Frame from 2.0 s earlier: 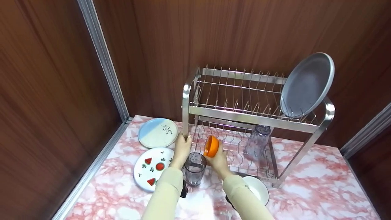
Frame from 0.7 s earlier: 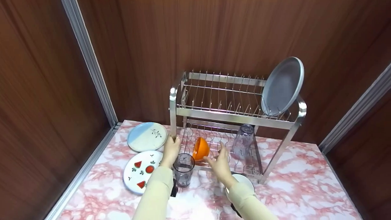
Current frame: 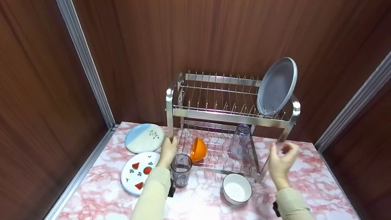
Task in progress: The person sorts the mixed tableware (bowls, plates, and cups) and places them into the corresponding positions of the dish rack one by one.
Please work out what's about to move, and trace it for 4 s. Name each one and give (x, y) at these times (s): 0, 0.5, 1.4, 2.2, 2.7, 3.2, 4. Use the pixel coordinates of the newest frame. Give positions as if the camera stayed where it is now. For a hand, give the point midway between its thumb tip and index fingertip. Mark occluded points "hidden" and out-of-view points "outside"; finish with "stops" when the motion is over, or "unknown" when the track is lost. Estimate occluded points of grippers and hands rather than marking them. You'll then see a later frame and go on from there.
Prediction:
left hand: (179, 136) (179, 137) (174, 139) (124, 181) unknown
right hand: (280, 142) (275, 143) (270, 150) stops

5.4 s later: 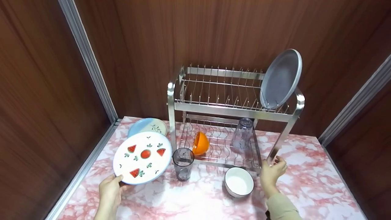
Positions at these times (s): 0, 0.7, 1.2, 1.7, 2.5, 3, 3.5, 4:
white plate with watermelon pattern: (143, 158) (156, 156) (182, 155) (207, 154) (229, 151) (239, 144) (249, 132) (250, 113)
left hand: (125, 172) (136, 169) (159, 163) (184, 158) (200, 150) (180, 131) stops
right hand: (273, 156) (246, 152) (219, 157) (230, 161) (252, 157) (263, 152) (272, 142) (275, 124)

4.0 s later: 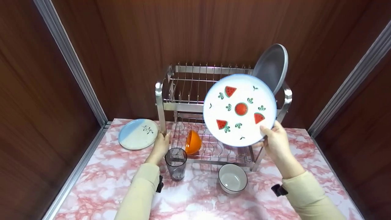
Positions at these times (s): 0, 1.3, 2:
white plate with watermelon pattern: (240, 110) (247, 73) hidden
right hand: (265, 119) (274, 79) unknown

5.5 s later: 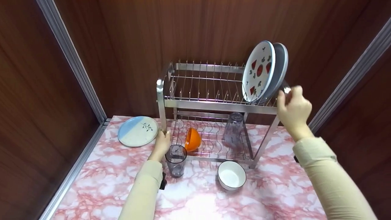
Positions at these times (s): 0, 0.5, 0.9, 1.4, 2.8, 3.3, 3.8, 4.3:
left hand: (171, 129) (172, 129) (172, 129) (171, 130) (161, 151) (177, 166) (179, 167) (183, 167)
right hand: (289, 91) (278, 117) (266, 122) (267, 127) stops

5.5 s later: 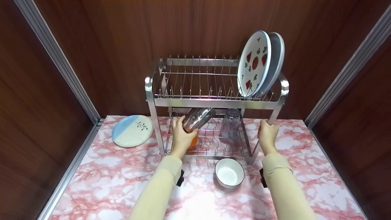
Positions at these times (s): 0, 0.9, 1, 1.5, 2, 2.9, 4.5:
dark gray transparent cup: (199, 119) (211, 117) (210, 120) (211, 124) (211, 124) (209, 124) (204, 122)
left hand: (195, 121) (208, 115) (210, 115) (214, 116) (215, 115) (211, 112) unknown

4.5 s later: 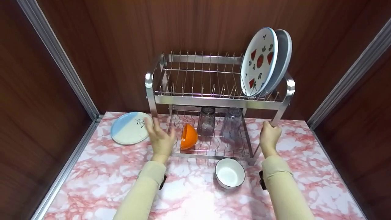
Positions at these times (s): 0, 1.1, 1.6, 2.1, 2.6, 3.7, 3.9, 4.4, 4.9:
white bowl with dark rim: (230, 173) (230, 173) (230, 173) (230, 173) (229, 174) (209, 142) (209, 139) (203, 136) (200, 134)
right hand: (269, 124) (266, 124) (260, 156) (242, 181) (244, 175) (221, 143) (216, 141) (204, 139) (200, 137)

